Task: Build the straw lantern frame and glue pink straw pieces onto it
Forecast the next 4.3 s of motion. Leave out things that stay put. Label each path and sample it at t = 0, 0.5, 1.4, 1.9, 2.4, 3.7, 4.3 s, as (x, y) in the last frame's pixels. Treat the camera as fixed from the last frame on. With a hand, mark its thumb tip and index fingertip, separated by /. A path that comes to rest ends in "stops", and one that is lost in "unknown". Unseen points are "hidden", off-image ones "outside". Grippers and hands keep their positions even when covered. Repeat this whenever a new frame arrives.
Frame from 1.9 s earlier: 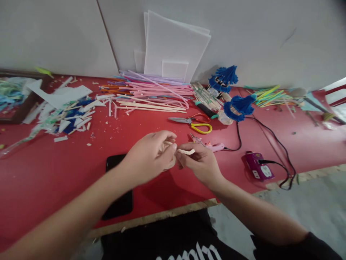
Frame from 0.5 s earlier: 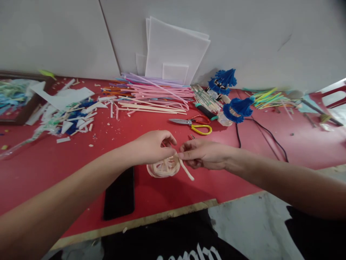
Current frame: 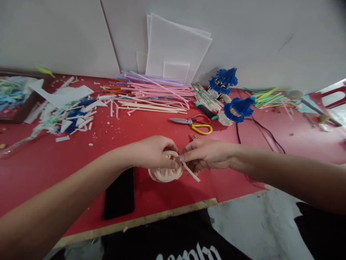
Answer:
round cream and pink straw lantern frame: (165, 168) (169, 168) (171, 172) (170, 172) (171, 174) (154, 142) (169, 167)
short cream straw piece: (191, 173) hidden hidden hidden (192, 157) hidden hidden
left hand: (177, 166)/(178, 160) (179, 157)/(179, 161) (183, 162)/(181, 152) (179, 165)/(179, 155) (181, 168)/(180, 159) (174, 159)/(176, 153) (176, 163)/(171, 155)
right hand: (174, 163)/(182, 164) (177, 163)/(183, 159) (183, 163)/(188, 164) (183, 162)/(187, 164) (189, 165)/(189, 167) (181, 162)/(185, 166) (183, 161)/(187, 167)

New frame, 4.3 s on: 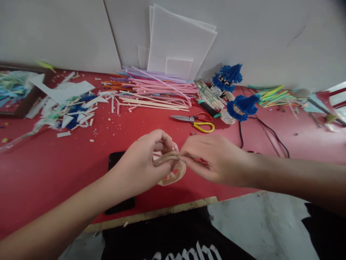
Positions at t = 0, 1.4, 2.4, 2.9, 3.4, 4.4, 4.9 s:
round cream and pink straw lantern frame: (170, 165) (160, 153) (151, 138) (147, 138) (143, 137) (145, 138) (146, 138)
pink hot glue gun: (193, 134) (207, 148) (209, 139) (193, 155) (183, 160) stops
short cream straw piece: hidden (188, 150) (169, 153) (149, 158) (125, 147) (125, 145) (128, 146)
left hand: (176, 160)/(172, 152) (159, 155)/(163, 147) (153, 146)/(153, 127) (152, 149)/(153, 144) (139, 144)/(141, 142) (141, 144)/(145, 147) (144, 144)/(147, 146)
right hand: (184, 158)/(188, 165) (221, 151)/(208, 139) (202, 143)/(201, 142) (189, 158)/(186, 157) (183, 165)/(184, 167) (184, 165)/(185, 168) (186, 165)/(189, 170)

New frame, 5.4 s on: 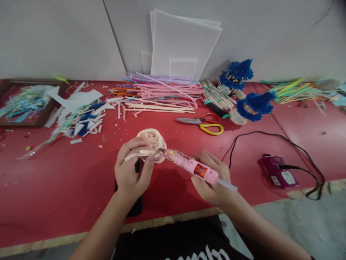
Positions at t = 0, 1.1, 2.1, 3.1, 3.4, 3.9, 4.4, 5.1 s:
pink hot glue gun: (192, 166) (185, 167) (184, 171) (192, 154) (204, 154) stops
scissors with yellow and red handles: (201, 123) (201, 123) (201, 123) (201, 123) (201, 123) (201, 124) (201, 180) (179, 187)
short cream straw piece: (136, 155) (143, 163) (137, 163) (144, 168) (144, 168) (140, 154) (144, 149) hidden
left hand: (152, 154)/(153, 153) (153, 158)/(156, 156) (153, 159)/(156, 158) (148, 159)/(151, 153) (156, 162)/(151, 153) (139, 153)/(143, 154) (141, 152)/(142, 153) (134, 154)/(143, 155)
right hand: (195, 171)/(196, 173) (188, 170)/(187, 169) (187, 173)/(185, 170) (205, 161)/(196, 150) (218, 153)/(205, 147) (213, 127)/(209, 122) (203, 185)/(213, 203) (176, 181)/(191, 208)

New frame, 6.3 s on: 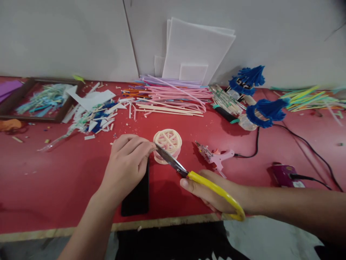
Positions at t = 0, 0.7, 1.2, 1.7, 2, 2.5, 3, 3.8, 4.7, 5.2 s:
round cream and pink straw lantern frame: (168, 145) (168, 145) (168, 145) (175, 143) (173, 148) stops
scissors with yellow and red handles: (188, 174) (211, 170) (209, 129) (207, 127) stops
short cream straw piece: hidden (115, 124) (106, 135) stops
left hand: (145, 149)/(153, 150) (115, 128)/(119, 126) (152, 141)/(154, 128) (166, 146)/(166, 143) (169, 155)/(168, 153) (166, 156)/(167, 156) (167, 156)/(166, 159) (168, 156)/(167, 154) (170, 158)/(168, 154) (176, 150)/(179, 145)
right hand: (177, 179)/(202, 198) (197, 182)/(215, 181) (211, 133)/(216, 134) (191, 141)/(185, 138) (179, 153)/(176, 153) (176, 156)/(176, 159) (174, 156)/(178, 161) (182, 152)/(175, 152) (189, 139)/(190, 148) (192, 137)/(192, 145)

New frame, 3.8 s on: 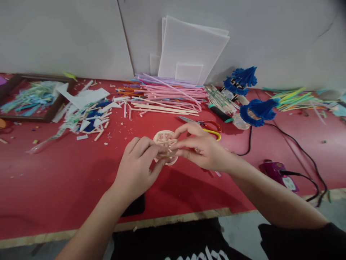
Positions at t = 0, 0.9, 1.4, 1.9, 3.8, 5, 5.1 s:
pink hot glue gun: (217, 172) (217, 172) (217, 172) (217, 172) (232, 155) (237, 154) (237, 154)
left hand: (163, 156)/(163, 154) (166, 158)/(164, 154) (171, 149)/(174, 145) (181, 145)/(179, 140) (82, 114)/(80, 110) (161, 154)/(161, 153) (161, 154)/(161, 153)
right hand: (177, 152)/(170, 152) (184, 139)/(185, 148) (186, 137)/(187, 144) (181, 135)/(182, 149) (246, 149)/(238, 150) (174, 151)/(169, 149) (174, 151)/(169, 149)

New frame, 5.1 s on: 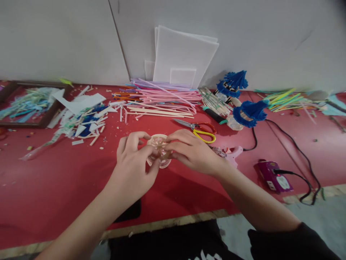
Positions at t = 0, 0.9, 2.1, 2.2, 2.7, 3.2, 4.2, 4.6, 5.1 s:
round cream and pink straw lantern frame: (160, 150) (159, 150) (165, 163) (166, 161) (167, 160) (168, 161) (172, 161) stops
left hand: (156, 157)/(156, 157) (154, 156)/(156, 156) (155, 153)/(155, 150) (155, 154)/(154, 151) (162, 157)/(161, 156) (161, 157)/(159, 155) (169, 157)/(173, 153) (175, 159)/(177, 166) (171, 161)/(174, 168)
right hand: (168, 153)/(164, 152) (169, 155)/(159, 154) (171, 150)/(169, 149) (174, 148)/(171, 148) (178, 151)/(181, 163) (177, 154)/(180, 163) (185, 151)/(189, 165) (182, 160)/(177, 162) (176, 166)/(174, 169)

